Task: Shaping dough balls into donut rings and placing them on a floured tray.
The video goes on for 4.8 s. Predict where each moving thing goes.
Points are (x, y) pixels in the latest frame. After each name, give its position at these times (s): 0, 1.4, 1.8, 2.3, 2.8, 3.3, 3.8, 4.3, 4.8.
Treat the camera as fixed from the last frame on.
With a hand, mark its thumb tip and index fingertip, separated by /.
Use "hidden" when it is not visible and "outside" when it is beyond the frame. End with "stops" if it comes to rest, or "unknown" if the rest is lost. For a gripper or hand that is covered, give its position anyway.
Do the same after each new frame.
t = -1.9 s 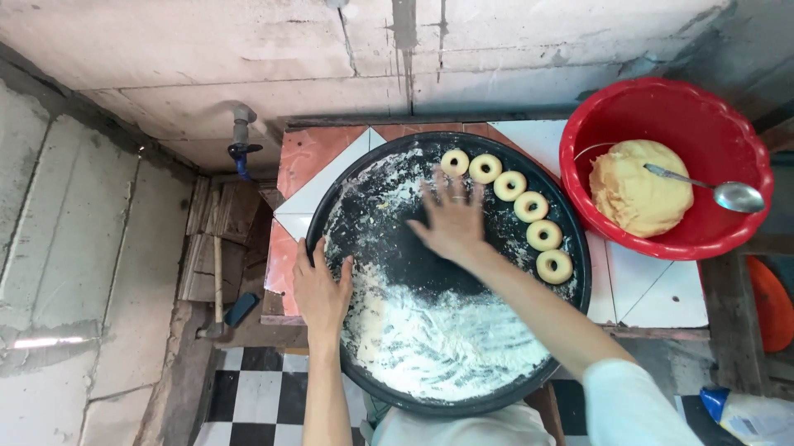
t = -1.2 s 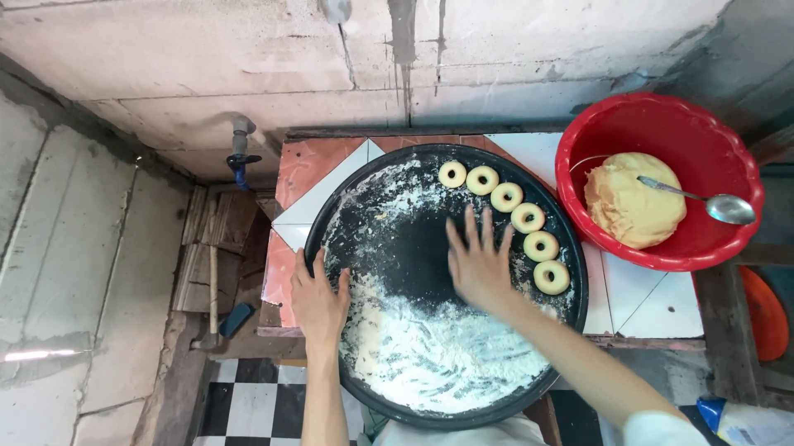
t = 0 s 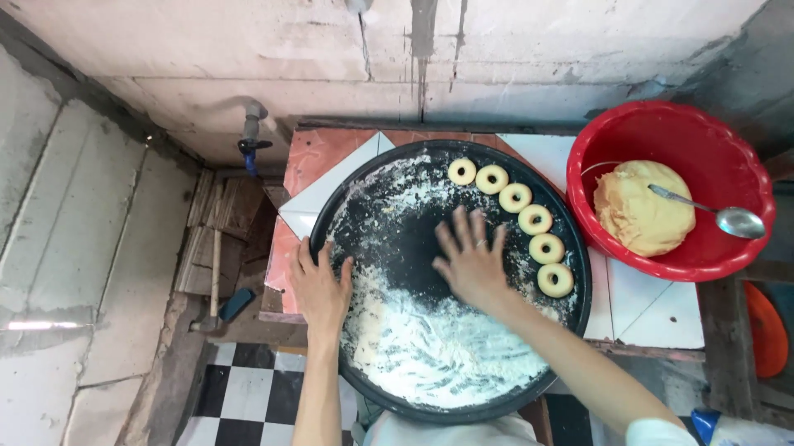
left hand: (350, 259)/(330, 247) (361, 267)/(365, 261) (362, 266)/(366, 261) (362, 267)/(366, 261) (365, 269)/(369, 264) (365, 269)/(370, 265) (367, 269)/(371, 264) (372, 268)/(372, 261) (485, 305)/(477, 251)
right hand: (435, 260)/(439, 230) (393, 302)/(387, 262) (429, 266)/(439, 227) (437, 238)/(444, 207) (419, 232)/(424, 202) (399, 242)/(400, 212) (390, 254)/(390, 227) (395, 280)/(393, 244) (581, 280)/(590, 272)

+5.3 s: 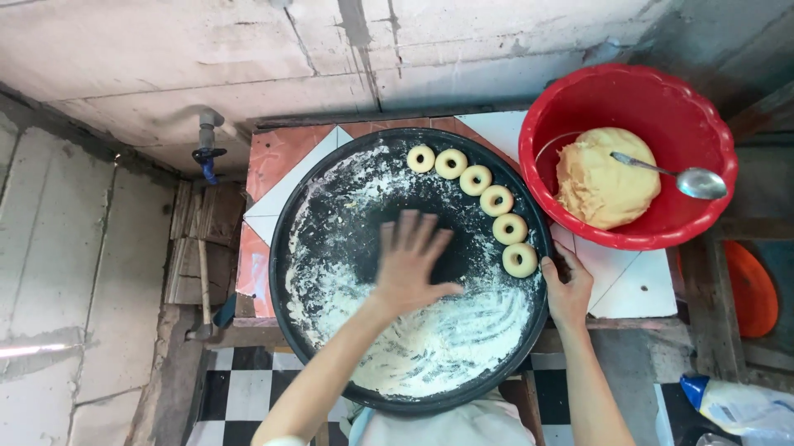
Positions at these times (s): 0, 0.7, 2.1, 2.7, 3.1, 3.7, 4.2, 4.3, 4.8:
left hand: (467, 286)/(450, 225) (469, 242)/(453, 204) (437, 265)/(399, 214) (462, 287)/(432, 231) (441, 227)/(403, 177) (406, 227)/(383, 195) (422, 226)/(406, 186) (410, 261)/(396, 225) (407, 242)/(386, 206)

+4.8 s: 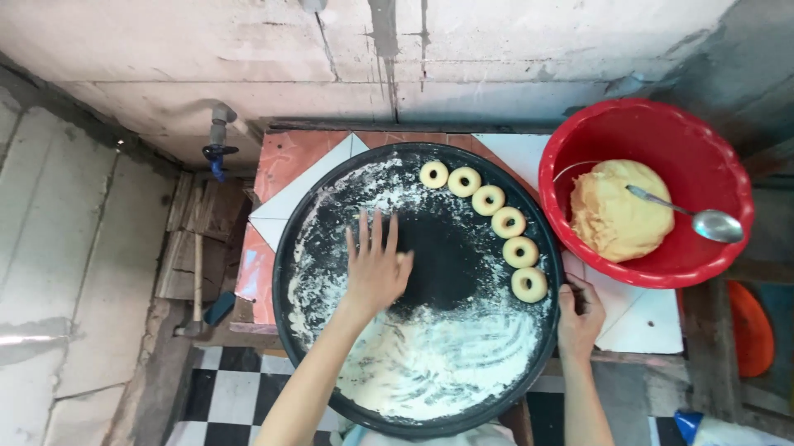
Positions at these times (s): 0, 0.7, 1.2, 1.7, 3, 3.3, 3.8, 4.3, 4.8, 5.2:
small dough ball: hidden hidden hidden hidden (399, 289) (399, 284) (400, 277) (348, 239) (383, 258) (410, 273)
left hand: (418, 258)/(399, 219) (434, 313)/(441, 260) (406, 280)/(406, 240) (406, 268)/(397, 236) (406, 289)/(395, 261) (431, 266)/(417, 235) (391, 294)/(388, 274) (384, 286)/(356, 247) (457, 300)/(444, 246) (416, 277)/(418, 244)
right hand: (565, 285)/(566, 273) (566, 283)/(567, 273) (566, 282)/(566, 272) (565, 282)/(566, 273) (568, 291)/(567, 282) (410, 375)/(413, 333) (412, 303)/(420, 267) (380, 244)/(379, 217) (598, 298)/(596, 287) (572, 294)/(566, 283)

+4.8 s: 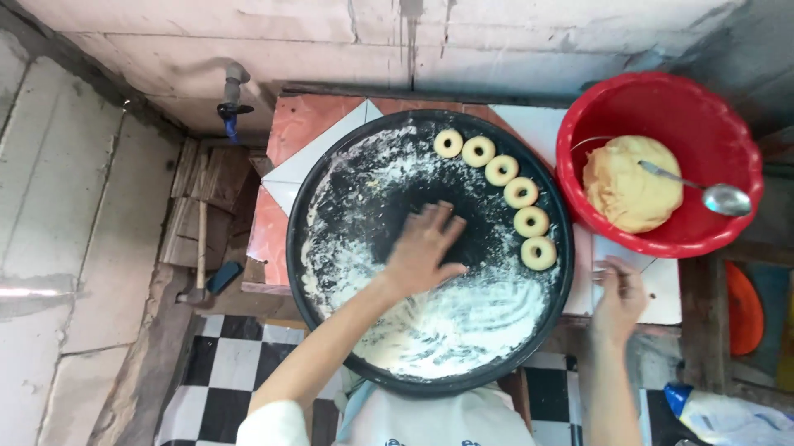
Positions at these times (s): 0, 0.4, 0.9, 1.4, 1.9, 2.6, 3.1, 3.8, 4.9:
small dough ball: (399, 224) (425, 240) hidden hidden hidden (445, 252) hidden hidden hidden
left hand: (473, 265)/(460, 214) (431, 244)/(434, 212) (429, 222)/(422, 189) (494, 289)/(493, 257) (492, 251)/(457, 206) (404, 228)/(374, 187) (508, 239)/(497, 191) (440, 237)/(421, 201) (434, 255)/(426, 224)
right hand: (608, 269)/(607, 258) (583, 266)/(576, 255) stops

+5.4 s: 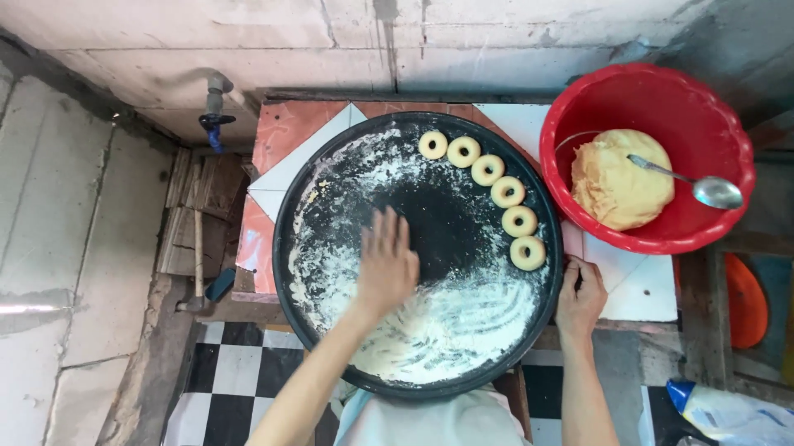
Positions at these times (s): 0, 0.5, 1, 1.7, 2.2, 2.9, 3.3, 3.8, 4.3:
small dough ball: hidden (405, 250) hidden hidden hidden (423, 217) hidden hidden hidden
left hand: (422, 257)/(412, 225) (424, 239)/(405, 204) (346, 268)/(329, 245) (329, 287)/(313, 262) (332, 286)/(316, 265) (330, 285)/(319, 266) (325, 286)/(319, 268) stops
right hand: (573, 266)/(568, 258) (594, 270)/(585, 261) (372, 256)/(364, 225) (391, 215)/(402, 182) (394, 217)/(405, 185) (405, 258)/(412, 224) (406, 213)/(423, 182) (411, 218)/(423, 189) (385, 217)/(392, 182)

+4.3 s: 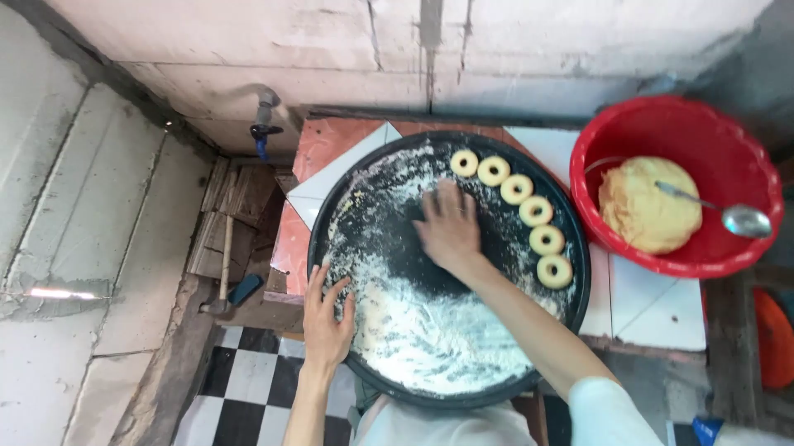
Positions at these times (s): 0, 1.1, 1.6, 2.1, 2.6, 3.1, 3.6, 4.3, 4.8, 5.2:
left hand: (349, 292)/(350, 278) (351, 290)/(350, 277) (351, 288)/(351, 275) (351, 288)/(350, 276) (492, 282)/(489, 238) (485, 281)/(481, 247) (494, 279)/(483, 237) (500, 245)/(490, 201) (486, 246)/(487, 211) (506, 272)/(502, 237)
right hand: (412, 229)/(421, 196) (411, 226)/(421, 198) (406, 241)/(413, 212) (398, 256)/(396, 227) (534, 257)/(547, 229) (598, 294)/(597, 279) (597, 295)/(593, 283) (599, 299)/(593, 286) (597, 300)/(602, 285) (599, 301)/(602, 287)

